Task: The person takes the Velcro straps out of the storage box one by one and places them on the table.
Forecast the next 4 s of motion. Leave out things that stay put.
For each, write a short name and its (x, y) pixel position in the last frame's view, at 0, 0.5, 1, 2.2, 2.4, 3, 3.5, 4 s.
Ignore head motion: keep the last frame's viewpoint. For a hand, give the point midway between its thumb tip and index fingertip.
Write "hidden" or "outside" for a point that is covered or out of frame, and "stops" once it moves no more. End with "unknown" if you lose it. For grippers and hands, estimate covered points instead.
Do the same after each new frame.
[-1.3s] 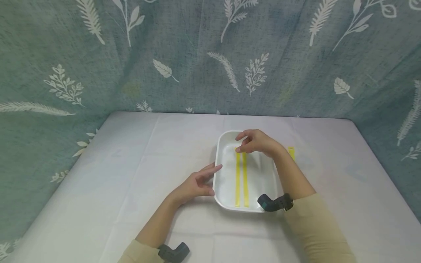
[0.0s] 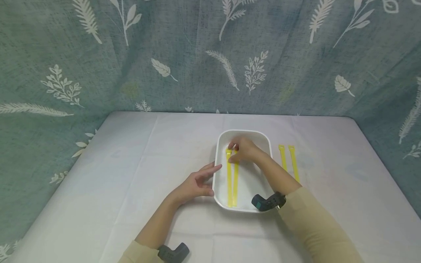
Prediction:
yellow Velcro strap: (230, 177) (225, 169) (228, 166) (234, 153) (238, 150) (252, 146) (270, 150) (286, 153)
right hand: (221, 155) (218, 149) (216, 141) (222, 137) (225, 136) (240, 131) (257, 134) (274, 138)

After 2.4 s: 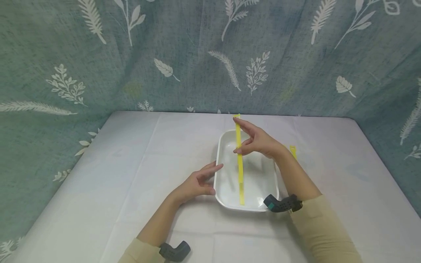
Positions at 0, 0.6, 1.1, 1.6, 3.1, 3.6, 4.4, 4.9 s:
yellow Velcro strap: (239, 149) (253, 146) (271, 150) (287, 153) (309, 174) stops
right hand: (227, 135) (242, 131) (258, 134) (275, 138) (297, 160) (296, 162) (294, 162) (288, 155)

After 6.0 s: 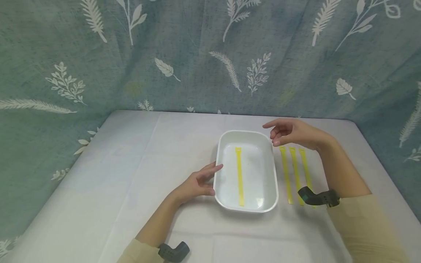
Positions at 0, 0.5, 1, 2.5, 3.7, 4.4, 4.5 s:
yellow Velcro strap: (240, 177) (240, 177) (240, 177) (235, 177) (236, 165) (234, 157) (234, 155)
right hand: (261, 135) (242, 138) (230, 148) (221, 157) (220, 141) (222, 138) (222, 137)

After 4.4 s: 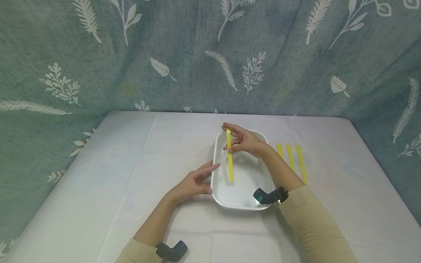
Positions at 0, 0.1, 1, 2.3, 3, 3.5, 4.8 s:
yellow Velcro strap: (230, 156) (230, 154) (243, 144) (287, 142) (312, 153) (322, 169) (317, 178)
right hand: (219, 137) (219, 136) (232, 125) (276, 124) (300, 135) (309, 150) (303, 162)

